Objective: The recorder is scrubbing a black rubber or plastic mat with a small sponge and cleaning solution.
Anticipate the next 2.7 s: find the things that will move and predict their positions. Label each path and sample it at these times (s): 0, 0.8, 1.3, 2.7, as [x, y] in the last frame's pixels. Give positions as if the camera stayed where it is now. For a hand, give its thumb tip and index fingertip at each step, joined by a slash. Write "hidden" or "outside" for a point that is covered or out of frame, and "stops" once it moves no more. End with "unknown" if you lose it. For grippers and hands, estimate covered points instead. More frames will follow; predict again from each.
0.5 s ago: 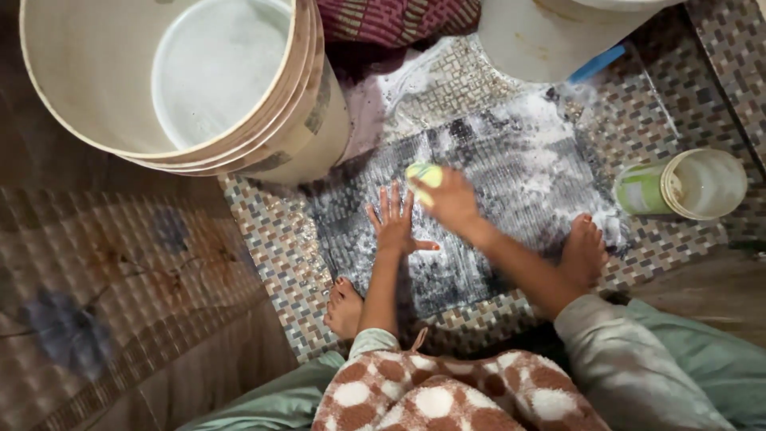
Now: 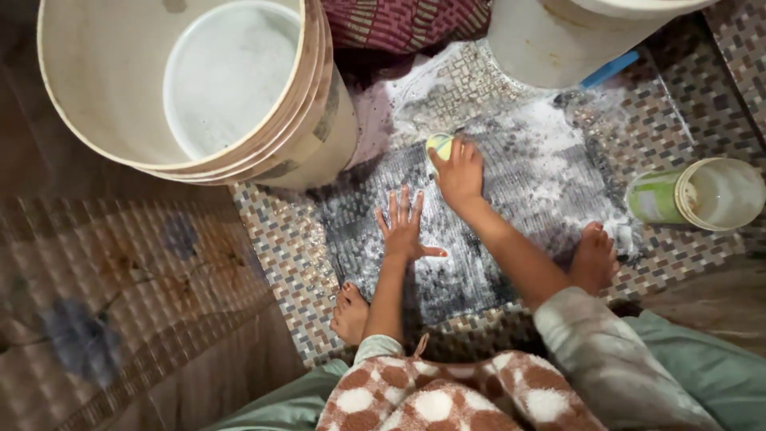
small yellow-green scrubbing sponge: [440, 148] [511, 125] [444, 158] [492, 148]
left hand: [442, 259]/[418, 192] [443, 256]/[419, 191] [451, 259]/[426, 192] [407, 250]/[359, 194]
right hand: [438, 176]/[437, 147] [494, 149]/[501, 123] [449, 182]/[442, 158] [472, 166]/[506, 142]

